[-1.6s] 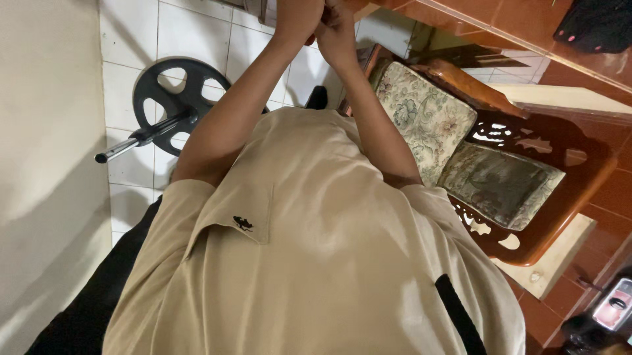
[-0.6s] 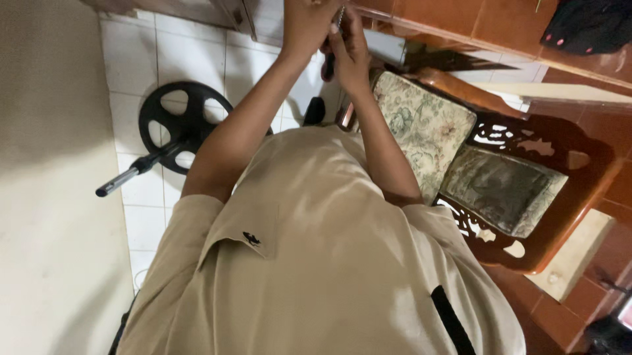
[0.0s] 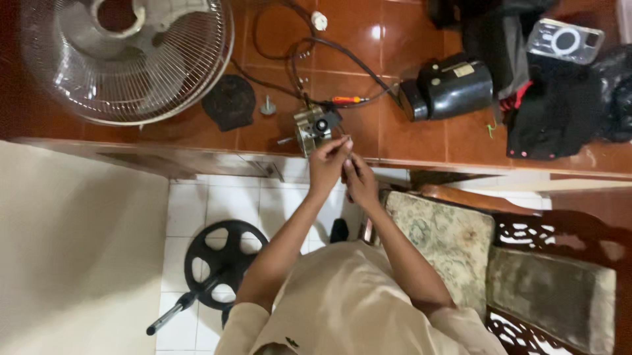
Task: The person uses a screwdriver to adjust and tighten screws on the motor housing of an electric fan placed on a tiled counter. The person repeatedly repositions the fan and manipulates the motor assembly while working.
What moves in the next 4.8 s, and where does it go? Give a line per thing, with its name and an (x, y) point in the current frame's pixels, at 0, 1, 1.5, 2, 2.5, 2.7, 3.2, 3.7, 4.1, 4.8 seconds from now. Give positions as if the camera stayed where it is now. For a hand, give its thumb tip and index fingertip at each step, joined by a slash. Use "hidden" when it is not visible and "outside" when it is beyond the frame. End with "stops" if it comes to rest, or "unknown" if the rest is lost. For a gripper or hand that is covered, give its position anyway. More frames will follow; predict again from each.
red and black screwdriver: (347, 166) (345, 163) (343, 161) (346, 166) (345, 169) (345, 167) (342, 162) (345, 154) (347, 149) (341, 147)
left hand: (350, 142)/(350, 135) (343, 145)/(347, 136) (338, 147)/(341, 137) (331, 138)/(320, 119) (330, 127)/(315, 115) (327, 122)/(311, 115) (327, 122)/(317, 100) (322, 122)/(317, 103) (322, 123)/(316, 104) (322, 116)/(314, 97)
right hand: (348, 160)/(344, 149) (349, 157)/(340, 153) (345, 156)/(336, 152) (348, 156)/(337, 149) (348, 159)/(339, 154) (347, 161)/(339, 155) (345, 154)/(335, 155) (349, 144)/(340, 146) (350, 141)/(342, 136) (345, 141)/(337, 136)

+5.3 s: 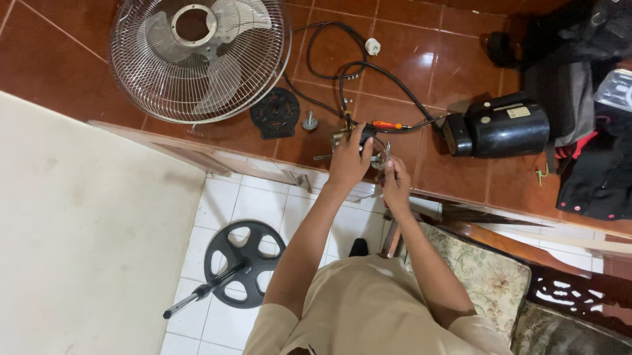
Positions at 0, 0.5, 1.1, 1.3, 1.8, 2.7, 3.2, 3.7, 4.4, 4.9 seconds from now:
red and black screwdriver: (384, 170) (388, 166) (385, 168) (383, 166) (386, 164) (397, 165) (403, 168) (405, 193) (399, 197) (396, 196)
metal fan motor with black gearbox: (354, 146) (358, 147) (357, 150) (356, 151) (355, 152) (355, 154) (363, 157) (377, 151) stops
left hand: (371, 140)/(363, 122) (372, 139)/(364, 121) (358, 133)/(344, 126) (358, 136)/(346, 125) (373, 153)/(349, 134) (366, 153)/(345, 136) (368, 158)/(346, 141) (397, 176)/(393, 170) (397, 183)/(396, 180) (397, 177)/(395, 177)
right hand: (390, 162)/(382, 157) (392, 161)/(384, 157) (386, 162)/(379, 159) (384, 161)/(376, 160) (386, 159)/(376, 158) (393, 164)/(386, 162) (397, 170)/(390, 167) (401, 188)/(394, 181) (396, 195)/(392, 188) (393, 195)/(393, 180)

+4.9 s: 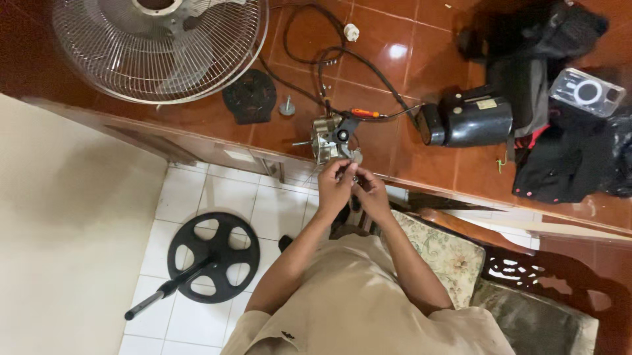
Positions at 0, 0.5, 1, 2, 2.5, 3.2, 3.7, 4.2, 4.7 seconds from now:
red and black screwdriver: (354, 183) (354, 171) (366, 172) (360, 151) (367, 143) (371, 143) (372, 148) (384, 152) (372, 150)
metal fan motor with black gearbox: (333, 139) (333, 139) (333, 139) (318, 132) (318, 130) (324, 135) (319, 137) (317, 148) (312, 148)
left hand: (355, 165)/(353, 164) (348, 158)/(349, 157) (361, 164)/(359, 157) (321, 146)/(318, 121) (318, 146)/(319, 121) (323, 150)/(324, 135) (330, 158)/(317, 141) (330, 158)/(316, 131) (326, 151)/(311, 139)
right hand: (351, 183)/(351, 168) (356, 182)/(360, 168) (371, 185)/(371, 181) (369, 160)/(369, 155) (376, 152)/(377, 146) (380, 151)/(381, 144) (381, 158)/(382, 151) (376, 160)/(385, 163) (372, 160)/(380, 155)

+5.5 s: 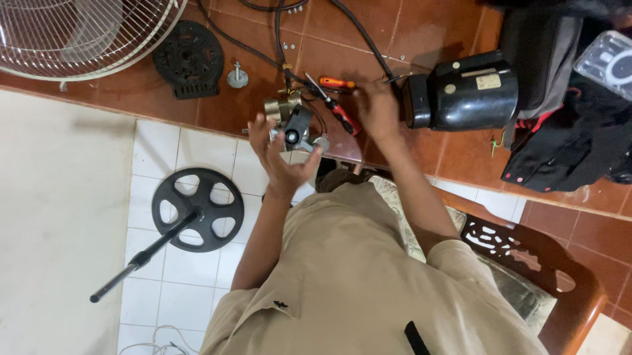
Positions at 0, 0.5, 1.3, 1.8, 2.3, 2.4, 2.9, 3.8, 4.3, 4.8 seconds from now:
metal fan motor with black gearbox: (288, 124) (288, 124) (288, 124) (287, 116) (288, 119) (290, 120) (290, 121) (296, 121) (301, 121) (296, 117)
left hand: (317, 143)/(290, 132) (376, 106)/(374, 101) (376, 105)/(373, 100) (317, 133)/(310, 120) (301, 140)/(294, 117) (301, 139)/(293, 117) (304, 138)/(292, 118) (309, 139)/(296, 118) (316, 140)/(303, 107) (312, 120)/(299, 97)
right hand: (357, 92)/(362, 84) (408, 57)/(412, 52) (404, 48)/(408, 44) (323, 112)/(318, 104) (312, 128)/(315, 123) (313, 129)/(315, 126) (316, 134)/(320, 134) (321, 130)/(321, 125) (330, 125)/(331, 124) (322, 140)/(324, 138)

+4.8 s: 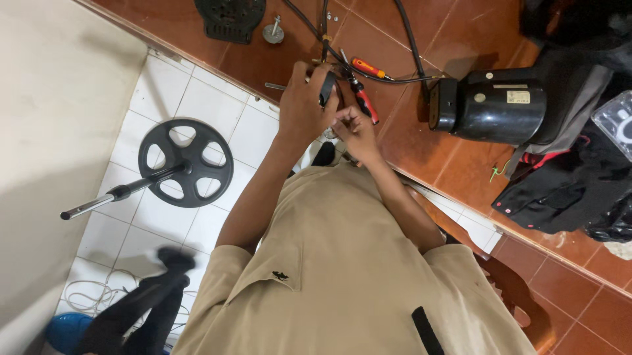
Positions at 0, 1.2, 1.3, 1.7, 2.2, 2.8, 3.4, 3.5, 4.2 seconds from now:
left hand: (334, 93)/(328, 66) (336, 108)/(331, 79) (337, 103)/(327, 81) (329, 107)/(318, 75) (322, 108)/(317, 77) (322, 104)/(313, 79) stops
right hand: (334, 121)/(337, 120) (330, 121)/(330, 120) (330, 120)/(332, 120) (335, 108)/(336, 106) (335, 99)/(331, 91) (334, 95)/(337, 97) (340, 101)/(339, 98) stops

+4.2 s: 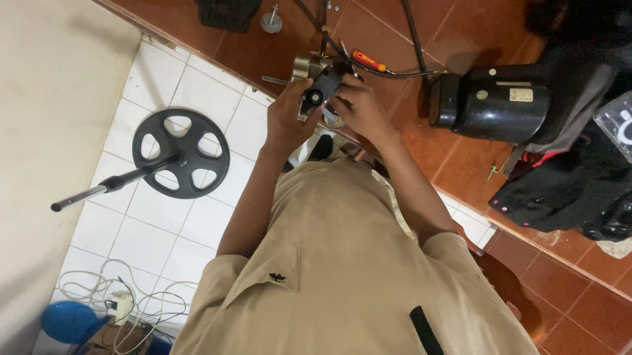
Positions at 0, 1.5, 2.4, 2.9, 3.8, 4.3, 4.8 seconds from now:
right hand: (334, 102)/(334, 99) (334, 103)/(336, 98) (333, 104)/(335, 97) (336, 99)/(336, 96) (333, 100)/(337, 99) (331, 102)/(332, 97) (357, 92)/(358, 86)

